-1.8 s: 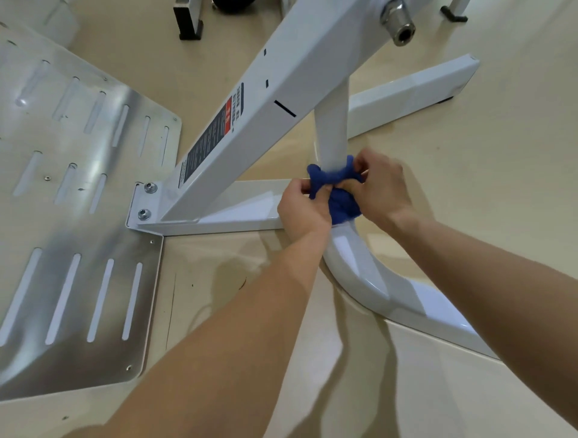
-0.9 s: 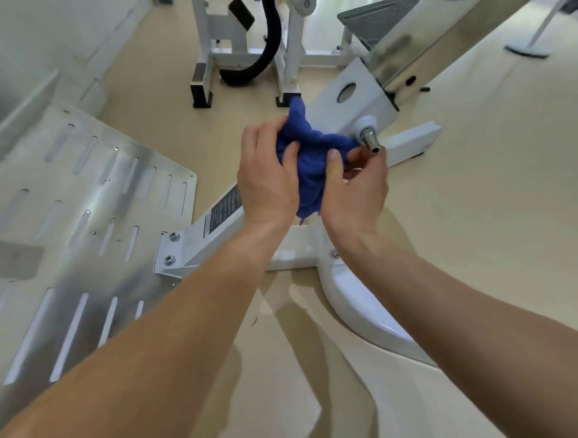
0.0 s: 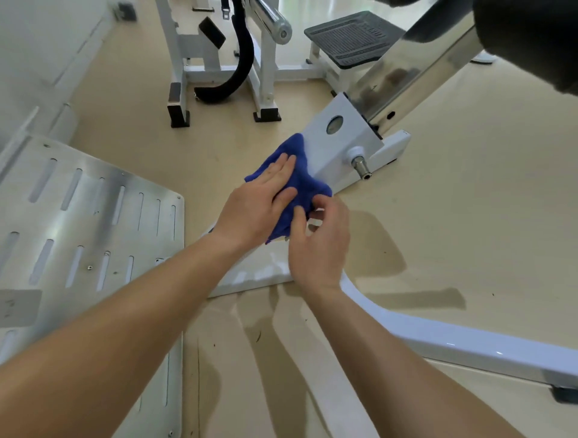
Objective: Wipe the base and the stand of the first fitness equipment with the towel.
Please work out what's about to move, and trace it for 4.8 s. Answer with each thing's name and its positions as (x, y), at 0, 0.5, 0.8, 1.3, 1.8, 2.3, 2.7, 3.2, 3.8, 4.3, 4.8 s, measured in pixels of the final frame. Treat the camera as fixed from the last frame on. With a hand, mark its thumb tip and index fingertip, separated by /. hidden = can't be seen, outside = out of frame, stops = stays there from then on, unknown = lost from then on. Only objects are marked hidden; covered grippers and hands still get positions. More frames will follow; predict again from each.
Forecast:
blue towel: (291, 185) (304, 157) (326, 137) (311, 143) (328, 120) (319, 128) (342, 91) (365, 78) (383, 72) (398, 5) outside
left hand: (285, 185)/(289, 153) (293, 167)/(292, 139) (316, 149)/(315, 118) (297, 158)/(293, 129) (313, 133)/(318, 101) (316, 168)/(313, 142) (326, 129)/(332, 107) (338, 110)/(366, 72) (339, 99)/(375, 65) (401, 29)/(406, 26) outside
right hand: (302, 210)/(309, 202) (309, 165)/(320, 124) (344, 137)/(354, 97) (311, 140)/(313, 108) (333, 110)/(347, 76) (332, 132)/(331, 101) (358, 119)/(374, 62) (351, 133)/(373, 80) (350, 116)/(392, 67) outside/(405, 8) outside

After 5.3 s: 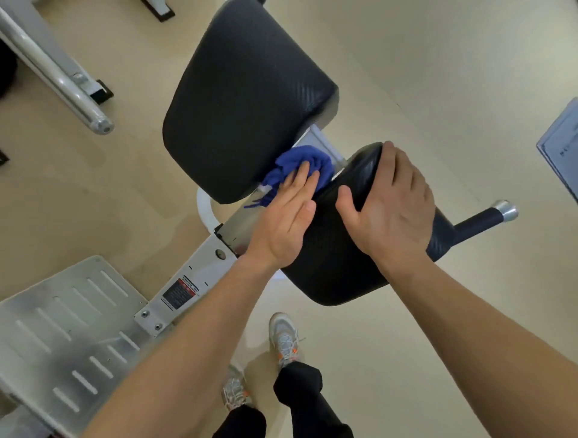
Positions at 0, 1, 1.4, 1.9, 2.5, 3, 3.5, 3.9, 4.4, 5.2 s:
blue towel: (298, 172) (313, 153) (312, 157) (263, 200) (259, 227) (312, 400) (326, 374) (296, 310) (269, 277) (285, 271)
left hand: (308, 199)/(312, 174) (307, 193)/(312, 163) (312, 190)/(311, 159) (270, 227)/(264, 203) (263, 237)/(263, 261) (309, 407)/(313, 403) (310, 381)/(314, 379) (279, 313)/(281, 306) (267, 289)/(262, 284) (286, 278)/(282, 265)
right hand: (347, 184)/(394, 144) (347, 186)/(393, 149) (347, 185)/(393, 149) (346, 185)/(392, 148) (346, 187)/(391, 151) (333, 387)/(310, 365) (333, 367)/(331, 362) (308, 309)/(302, 309) (277, 278)/(279, 272) (297, 276)/(295, 259)

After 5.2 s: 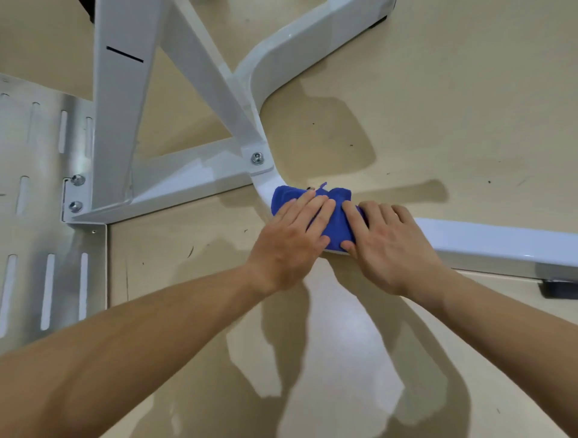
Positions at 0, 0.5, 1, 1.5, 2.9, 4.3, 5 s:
blue towel: (325, 217) (291, 205) (296, 209) (305, 215) (516, 249) outside (453, 237)
left hand: (322, 235)/(323, 204) (284, 213)/(290, 182) (288, 212)/(297, 182) (295, 224)/(296, 188) (503, 258)/(491, 215) outside (437, 254)/(439, 212)
right hand: (348, 239)/(359, 206) (284, 223)/(309, 184) (287, 218)/(318, 208) (301, 231)/(322, 198) (520, 259)/(519, 219) outside (451, 253)/(470, 217)

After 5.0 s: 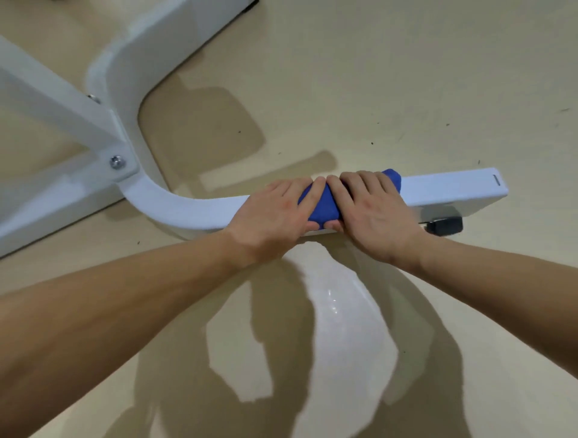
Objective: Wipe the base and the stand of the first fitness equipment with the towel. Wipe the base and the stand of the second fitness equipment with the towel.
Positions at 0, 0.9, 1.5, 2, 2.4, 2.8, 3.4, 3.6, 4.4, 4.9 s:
blue towel: (326, 202) (150, 207) (184, 214) (96, 174) (129, 193) (134, 198) (259, 216) (309, 211) hidden hidden
left hand: (314, 222)/(310, 181) (141, 213)/(133, 193) (165, 241)/(168, 211) (67, 179)/(72, 157) (107, 184)/(111, 172) (119, 200)/(125, 190) (247, 227)/(246, 182) (290, 224)/(297, 210) unknown
right hand: (326, 217)/(340, 179) (164, 208)/(172, 192) (187, 220)/(183, 195) (95, 162)/(90, 138) (121, 167)/(123, 181) (143, 199)/(140, 168) (278, 228)/(275, 187) (345, 222)/(337, 209) unknown

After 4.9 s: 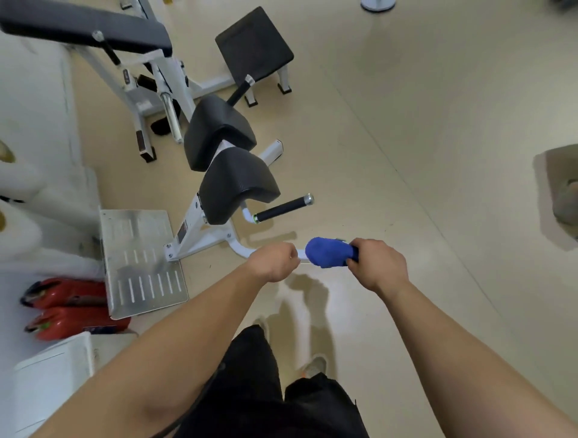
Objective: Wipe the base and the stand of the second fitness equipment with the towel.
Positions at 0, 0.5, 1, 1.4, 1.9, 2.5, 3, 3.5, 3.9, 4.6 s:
blue towel: (331, 252) (341, 162) (319, 108) (321, 84) (273, 91) (238, 152) (243, 151) (249, 153) (254, 153) (296, 108)
left hand: (294, 256)/(291, 261) (302, 175)/(299, 186) (318, 121)/(300, 112) (325, 83)/(329, 90) (282, 111)/(285, 111) (234, 159)/(228, 158) (242, 161)/(230, 158) (246, 159)/(231, 157) (248, 158)/(235, 156) (300, 125)/(293, 130)
right hand: (357, 256)/(353, 254) (366, 159)/(362, 160) (335, 98)/(328, 100) (321, 75)/(310, 76) (274, 91)/(266, 90) (243, 152)/(240, 150) (245, 149)/(241, 148) (250, 148)/(247, 148) (253, 148)/(252, 149) (295, 105)/(286, 104)

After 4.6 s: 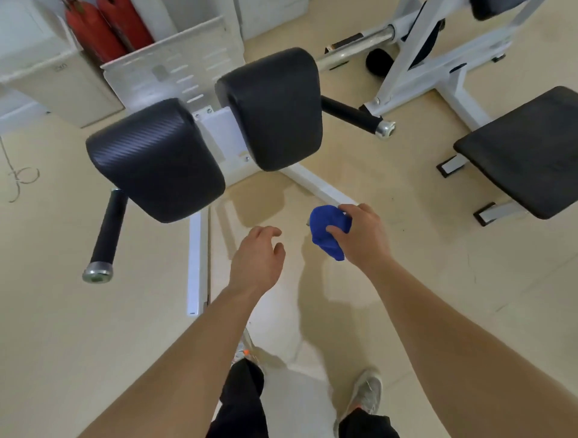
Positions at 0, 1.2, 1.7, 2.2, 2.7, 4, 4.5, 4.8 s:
blue towel: (329, 228) (385, 220) (387, 220) (357, 213) (353, 206) (350, 205) (331, 192) (341, 200)
left hand: (278, 241)/(277, 229) (371, 221)/(369, 220) (376, 217)/(379, 226) (355, 213)/(344, 210) (355, 207)/(352, 207) (348, 208)/(345, 204) (328, 193)/(327, 193) (339, 201)/(338, 201)
right hand: (331, 224)/(337, 207) (386, 225)/(378, 215) (389, 213)/(381, 204) (360, 199)/(351, 193) (357, 206)/(351, 206) (351, 201)/(346, 198) (332, 188)/(329, 191) (343, 196)/(337, 195)

